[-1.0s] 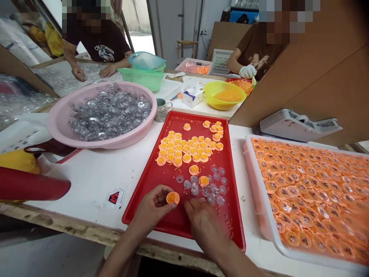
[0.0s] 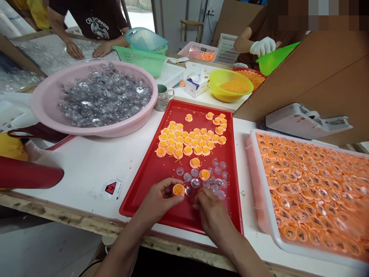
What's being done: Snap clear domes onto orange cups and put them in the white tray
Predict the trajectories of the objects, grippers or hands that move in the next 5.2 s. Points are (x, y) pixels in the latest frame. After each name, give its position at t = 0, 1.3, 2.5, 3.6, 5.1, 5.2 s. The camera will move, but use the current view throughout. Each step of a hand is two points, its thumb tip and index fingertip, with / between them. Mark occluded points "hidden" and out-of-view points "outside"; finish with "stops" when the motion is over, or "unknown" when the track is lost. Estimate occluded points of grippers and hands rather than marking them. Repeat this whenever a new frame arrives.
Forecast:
orange cup: (179, 190) (201, 200) (210, 193) (214, 199) (212, 196) (211, 194)
clear dome: (195, 200) (216, 202) (211, 198) (214, 205) (213, 202) (213, 201)
left hand: (185, 196)/(184, 185) (208, 211)/(207, 199) (211, 201)/(210, 191) (215, 204)/(213, 195) (214, 202)/(212, 190) (212, 202)/(210, 187)
right hand: (199, 203)/(196, 209) (218, 200)/(219, 203) (219, 201)/(217, 203) (226, 212)/(224, 195) (222, 210)/(218, 204) (221, 208)/(219, 203)

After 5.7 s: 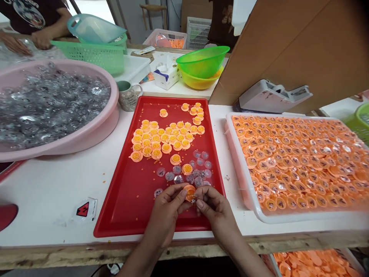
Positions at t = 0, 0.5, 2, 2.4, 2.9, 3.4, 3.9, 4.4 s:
orange cup: (190, 193) (190, 201) (196, 200) (196, 197) (198, 194) (193, 199) (198, 203) (202, 198)
clear dome: (194, 198) (201, 202) (196, 205) (197, 201) (199, 199) hidden hidden hidden
left hand: (189, 188)/(190, 186) (191, 189)/(193, 190) (196, 204)/(200, 194) (197, 204)/(198, 189) (199, 195)/(199, 188) (195, 201)/(194, 190) (200, 208)/(200, 197) (200, 202)/(201, 187)
right hand: (196, 200)/(196, 198) (204, 199)/(203, 199) (206, 205)/(201, 203) (204, 200)/(199, 193) (207, 202)/(201, 190) (203, 216)/(195, 196) (207, 210)/(202, 198) (210, 204)/(206, 194)

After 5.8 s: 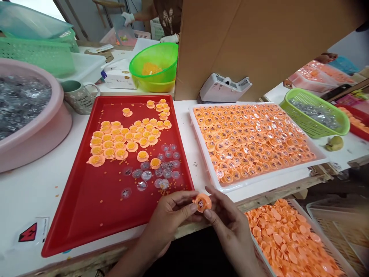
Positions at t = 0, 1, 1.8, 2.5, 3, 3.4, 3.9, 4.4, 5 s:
orange cup: (155, 163) (155, 163) (155, 163) (155, 163) (155, 164) (144, 167) (132, 183) (108, 185) (105, 183)
clear dome: (201, 205) (203, 214) hidden hidden hidden hidden hidden hidden hidden
left hand: (201, 204)/(203, 195) (201, 213)/(204, 201) unknown
right hand: (206, 209)/(205, 192) (203, 211)/(200, 204) unknown

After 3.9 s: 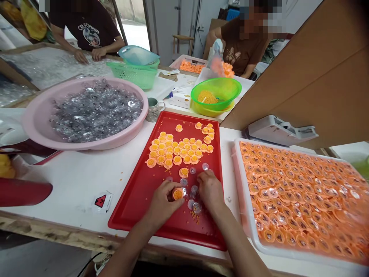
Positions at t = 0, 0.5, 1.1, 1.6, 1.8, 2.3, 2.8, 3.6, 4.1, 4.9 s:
orange cup: (178, 194) (161, 188) (159, 186) (169, 194) (169, 192) (161, 190) (149, 185) (195, 199) (205, 203) (205, 207)
clear dome: hidden hidden hidden hidden hidden hidden hidden (208, 208) (217, 212) (206, 207)
left hand: (183, 197)/(184, 189) (170, 189)/(169, 182) (166, 190)/(167, 180) (176, 198)/(178, 189) (176, 195)/(178, 186) (169, 193)/(170, 184) (156, 185)/(156, 178) (203, 209)/(202, 198) (210, 211)/(209, 200) (206, 202)/(206, 208)
right hand: (201, 180)/(197, 182) (191, 190)/(185, 188) (200, 206)/(195, 202) (197, 208)/(198, 209) (202, 212)/(195, 214) (185, 206)/(175, 206) (166, 203)/(158, 201) (209, 208)/(209, 205) (219, 210)/(219, 211) (208, 208)/(208, 209)

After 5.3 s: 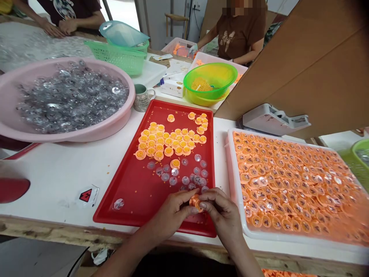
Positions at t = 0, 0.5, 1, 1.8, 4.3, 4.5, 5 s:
orange cup: (175, 164) (175, 164) (175, 164) (175, 164) (175, 164) (174, 162) (174, 174)
left hand: (201, 209)/(205, 197) (199, 205)/(200, 201) (202, 212)/(201, 201) (193, 206)/(208, 199) (174, 165)/(176, 161) (174, 162)/(176, 166) (173, 172)/(174, 170)
right hand: (202, 200)/(198, 201) (203, 203)/(201, 207) (201, 202)/(201, 206) (204, 208)/(206, 202) (250, 183)/(246, 180) (202, 180)/(194, 180) (187, 171)/(184, 170)

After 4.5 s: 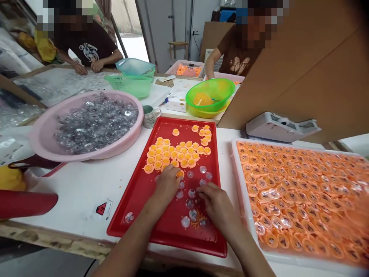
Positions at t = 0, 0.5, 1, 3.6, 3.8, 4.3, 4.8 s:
orange cup: (180, 175) (178, 187) (180, 189) hidden hidden hidden hidden
left hand: (179, 175)/(181, 178) (178, 184)/(179, 182) (186, 191)/(186, 187) (194, 162)/(192, 159) (195, 161)/(193, 160) (194, 163)/(190, 160) (191, 161)/(193, 162)
right hand: (207, 192)/(199, 192) (193, 184)/(190, 182) (195, 194)/(197, 193) (297, 209)/(294, 205) (222, 189)/(213, 186) (205, 185)/(198, 184) (193, 195)/(190, 197)

